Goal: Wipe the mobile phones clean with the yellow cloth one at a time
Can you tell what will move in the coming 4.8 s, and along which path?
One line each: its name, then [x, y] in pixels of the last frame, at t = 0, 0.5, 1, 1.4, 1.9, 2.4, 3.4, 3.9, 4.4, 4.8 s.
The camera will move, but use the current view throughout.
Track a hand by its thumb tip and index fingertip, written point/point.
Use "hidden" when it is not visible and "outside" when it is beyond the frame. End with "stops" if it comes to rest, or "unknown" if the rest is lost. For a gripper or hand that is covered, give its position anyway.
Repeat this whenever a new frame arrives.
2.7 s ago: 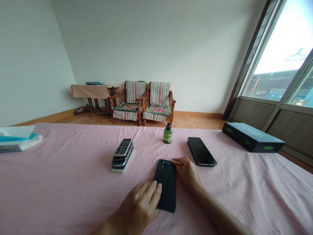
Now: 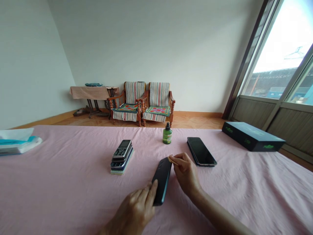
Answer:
dark blue smartphone: [162, 180] [161, 179] [162, 175] [160, 176] [162, 177] [160, 176] [161, 177] [160, 177] [165, 184] [167, 192]
small yellow cloth: [172, 161] [171, 156] [166, 183] [170, 180] [165, 189] [163, 191] [164, 194] [161, 193] [167, 197] [169, 182]
left hand: [149, 198]/[159, 184] [147, 199]/[158, 182] [149, 196]/[161, 184] [149, 183]/[156, 177] [156, 188]/[160, 179] [157, 189]/[159, 180] [159, 190]/[160, 181] [158, 192]/[159, 183] [162, 213]/[165, 201] [168, 228]/[168, 208]
right hand: [174, 163]/[166, 158] [172, 157]/[166, 154] [170, 188]/[160, 180] [173, 185]/[165, 176] [171, 206]/[158, 193] [169, 211]/[155, 202] [168, 208]/[159, 199] [165, 211]/[153, 201] [178, 197]/[164, 199] [176, 185]/[165, 187]

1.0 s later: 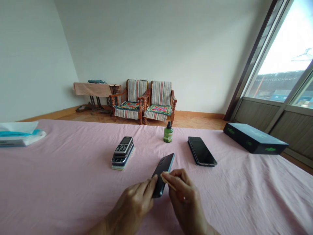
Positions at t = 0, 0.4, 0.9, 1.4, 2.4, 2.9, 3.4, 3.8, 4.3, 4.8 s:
dark blue smartphone: [162, 172] [160, 173] [162, 174] [161, 173] [161, 174] [161, 174] [165, 181] [167, 189] stops
small yellow cloth: [166, 180] [170, 177] [165, 186] [163, 188] [164, 191] [161, 189] [167, 194] [169, 180] [167, 170] [168, 165]
left hand: [149, 192]/[161, 181] [150, 179]/[156, 174] [156, 185]/[160, 176] [157, 186]/[159, 177] [159, 187]/[160, 178] [158, 189]/[159, 180] [161, 209]/[164, 198] [166, 224]/[167, 204] [165, 225]/[171, 205] [164, 225]/[169, 207]
right hand: [170, 185]/[160, 177] [173, 183]/[165, 173] [171, 203]/[159, 189] [169, 206]/[155, 197] [167, 204]/[158, 195] [165, 207]/[153, 196] [177, 195]/[163, 196] [176, 183]/[164, 184] [174, 173]/[165, 178] [173, 166]/[166, 171]

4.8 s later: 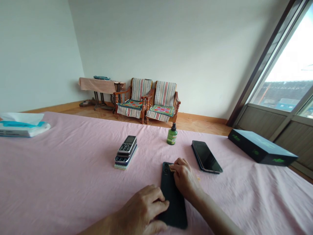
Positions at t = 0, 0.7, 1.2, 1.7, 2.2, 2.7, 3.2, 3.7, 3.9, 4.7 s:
small yellow cloth: [172, 168] [165, 171] [165, 169] [164, 175] [163, 171] [165, 165] [164, 167] [163, 171] [162, 168] [169, 173]
left hand: [168, 231]/[173, 212] [166, 233]/[174, 207] stops
right hand: [177, 169]/[169, 174] [173, 174]/[163, 173] [172, 175]/[160, 172] [170, 178]/[160, 178] [171, 174]/[160, 177] [170, 168]/[162, 169] [171, 171]/[160, 172] [170, 172]/[159, 173] [168, 171]/[160, 174] [172, 173]/[167, 179]

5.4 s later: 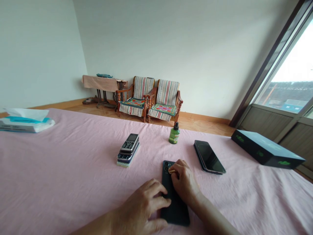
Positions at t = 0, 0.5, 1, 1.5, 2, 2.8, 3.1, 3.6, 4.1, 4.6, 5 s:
small yellow cloth: [171, 171] [166, 173] [167, 166] [165, 170] [171, 169] [168, 168] [171, 165] [169, 164] [171, 166] [166, 165] [166, 166]
right hand: [176, 172]/[170, 175] [172, 176]/[162, 177] [174, 169]/[165, 168] [173, 173]/[161, 171] [177, 170]/[169, 172] [175, 171]/[165, 169] [176, 169]/[167, 165] [176, 170]/[166, 165] [177, 168]/[167, 168] [173, 167]/[163, 167] [172, 167]/[162, 166]

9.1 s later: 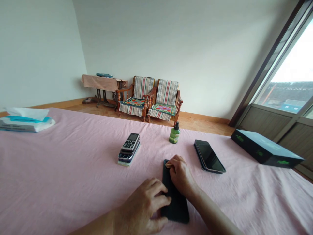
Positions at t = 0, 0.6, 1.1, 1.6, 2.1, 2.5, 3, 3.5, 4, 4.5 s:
dark blue smartphone: [174, 193] [174, 193] [174, 193] [174, 194] [175, 193] [175, 193] [175, 192] [175, 193] [173, 182] [174, 193]
small yellow cloth: [168, 166] [169, 165] [167, 165] [166, 163] [170, 161] [172, 165] [167, 160] [167, 165] [167, 195] [169, 172]
left hand: [167, 223]/[176, 206] [167, 223]/[177, 205] [166, 223]/[177, 205] [166, 224]/[176, 206] [167, 223]/[176, 205] [167, 223]/[175, 205] [167, 223]/[176, 206] [167, 224]/[177, 205] [163, 220]/[166, 192] [168, 232]/[167, 177]
right hand: [174, 166]/[168, 169] [174, 166]/[168, 169] [173, 165]/[165, 168] [171, 166]/[163, 167] [175, 163]/[169, 166] [176, 167]/[171, 170] [173, 162]/[164, 163] [173, 167]/[163, 169] [176, 203]/[161, 205] [176, 177]/[164, 176]

